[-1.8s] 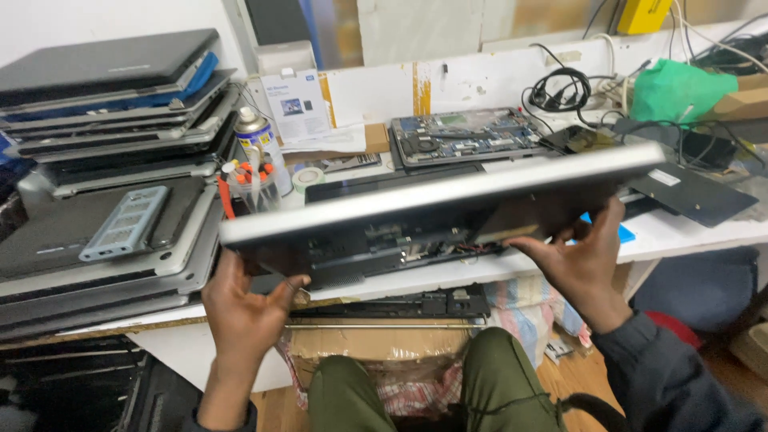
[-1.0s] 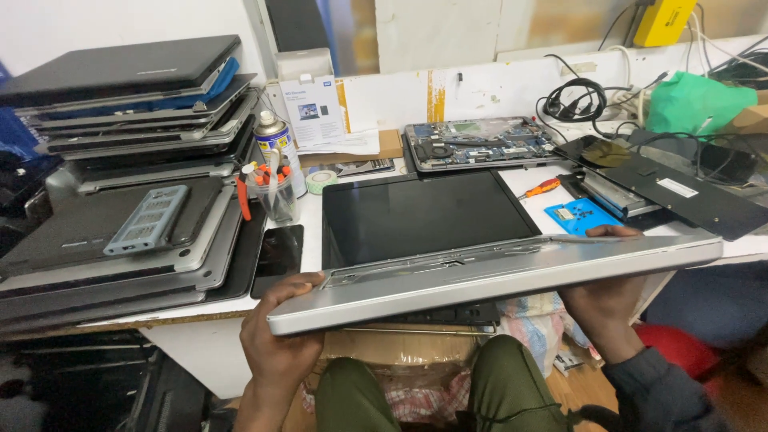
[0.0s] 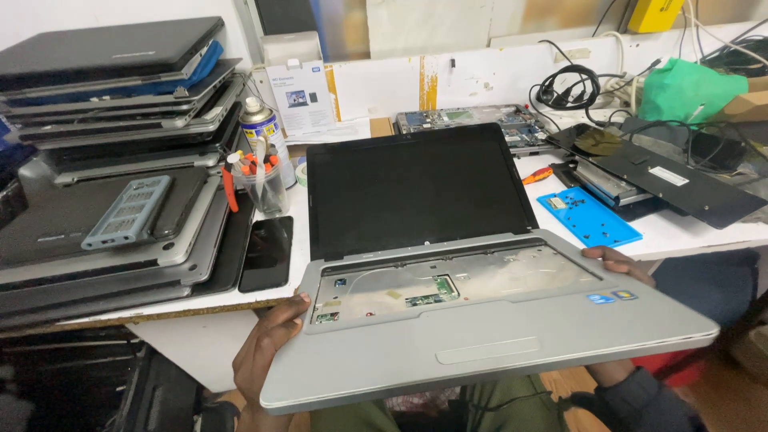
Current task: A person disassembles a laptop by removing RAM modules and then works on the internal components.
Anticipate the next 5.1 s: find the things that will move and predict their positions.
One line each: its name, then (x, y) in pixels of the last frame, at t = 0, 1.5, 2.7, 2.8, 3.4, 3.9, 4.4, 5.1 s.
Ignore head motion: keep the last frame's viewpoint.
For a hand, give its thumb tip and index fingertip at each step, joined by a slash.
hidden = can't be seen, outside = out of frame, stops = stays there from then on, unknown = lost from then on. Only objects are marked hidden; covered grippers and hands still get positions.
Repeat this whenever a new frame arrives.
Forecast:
silver HP laptop without keyboard: (434, 258) (424, 227) (424, 226) (424, 224) (419, 218) (419, 222) (420, 231) (432, 227)
left hand: (301, 337)/(304, 327) (297, 293)/(316, 289) (334, 332)/(322, 310) (331, 325)/(322, 305) (321, 317)/(302, 288) (309, 322)/(292, 297) (312, 327)/(291, 302) (326, 275)/(304, 245)
right hand: (604, 296)/(597, 265) (560, 341)/(568, 283) (463, 239)/(449, 206) (436, 239)/(422, 208) (434, 235)/(420, 207) (543, 372)/(527, 280) (549, 350)/(542, 287) (459, 414)/(443, 416)

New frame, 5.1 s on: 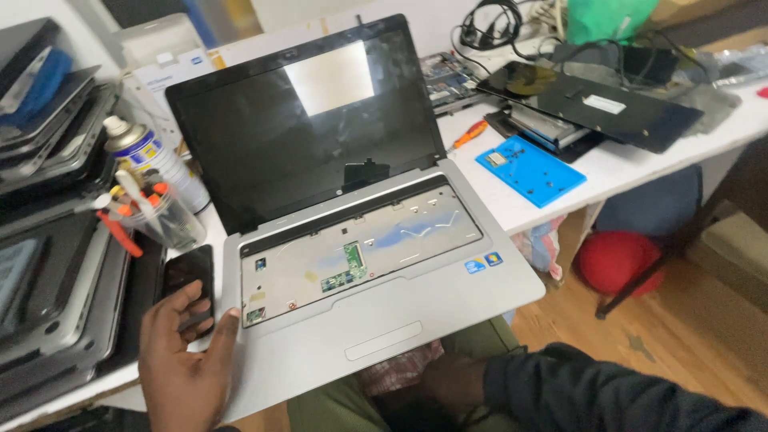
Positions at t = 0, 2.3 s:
silver HP laptop without keyboard: (348, 222) (351, 200)
left hand: (230, 313)/(196, 285) (410, 349)/(433, 331)
right hand: (434, 393)/(420, 399) (490, 163)/(477, 151)

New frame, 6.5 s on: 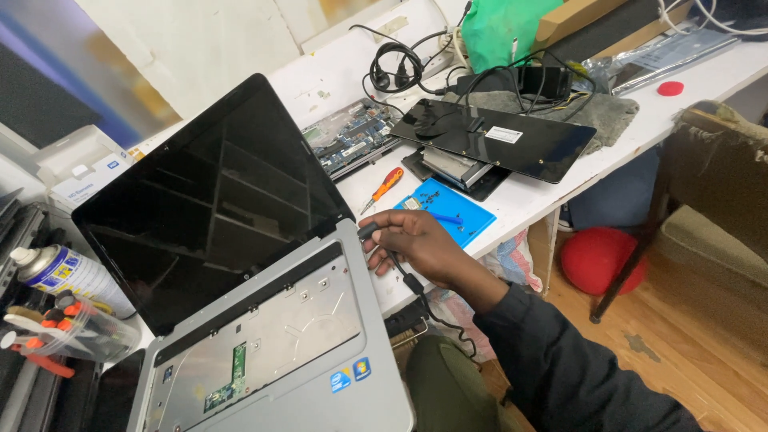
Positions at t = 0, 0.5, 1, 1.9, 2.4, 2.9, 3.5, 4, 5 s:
silver HP laptop without keyboard: hidden hidden (255, 290) (275, 292) stops
black charger cable with plug: (410, 282) (415, 283) (413, 274) (390, 264) (386, 261) (373, 251) (370, 239) (358, 241) (382, 231)
right hand: (375, 235)/(359, 225) (384, 236)/(371, 217) (387, 228)/(381, 211) (370, 239)/(372, 230) (371, 244)/(371, 233) (371, 248)/(368, 235) (382, 245)/(376, 229) (369, 248)/(364, 232) (395, 244)/(390, 224)

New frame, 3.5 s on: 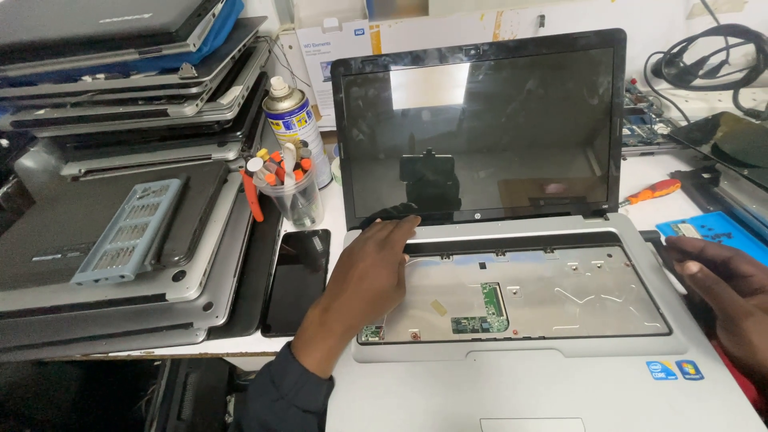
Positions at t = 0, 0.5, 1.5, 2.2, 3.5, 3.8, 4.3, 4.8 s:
left hand: (394, 258)/(417, 220) (391, 257)/(398, 208) (359, 279)/(353, 245) (367, 282)/(359, 248) stops

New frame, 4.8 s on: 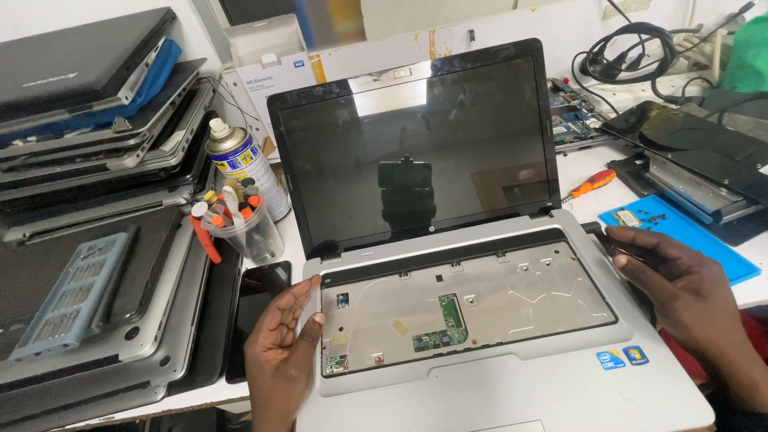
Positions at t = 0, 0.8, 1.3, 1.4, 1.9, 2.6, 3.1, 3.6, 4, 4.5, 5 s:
left hand: (320, 316)/(310, 283) (319, 317)/(310, 284) (319, 317)/(310, 283) (319, 317)/(310, 284) (320, 317)/(309, 284) (319, 317)/(310, 284) (320, 318)/(310, 286) (320, 317)/(311, 285) (358, 320)/(349, 272) (391, 309)/(370, 243) (400, 308)/(371, 244)

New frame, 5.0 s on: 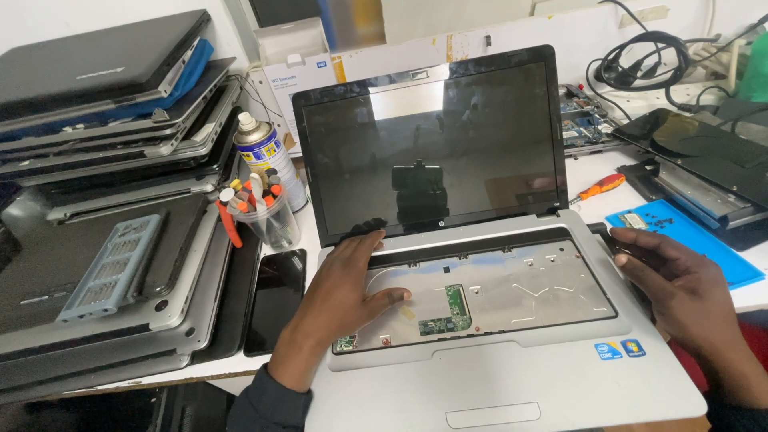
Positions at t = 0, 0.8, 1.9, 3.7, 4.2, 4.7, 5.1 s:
left hand: (407, 293)/(382, 233) (383, 263)/(380, 232) (330, 322)/(327, 288) unknown
right hand: (620, 260)/(614, 236) (621, 259)/(615, 235) (616, 257)/(612, 238) (608, 258)/(610, 232) (605, 264)/(600, 246) stops

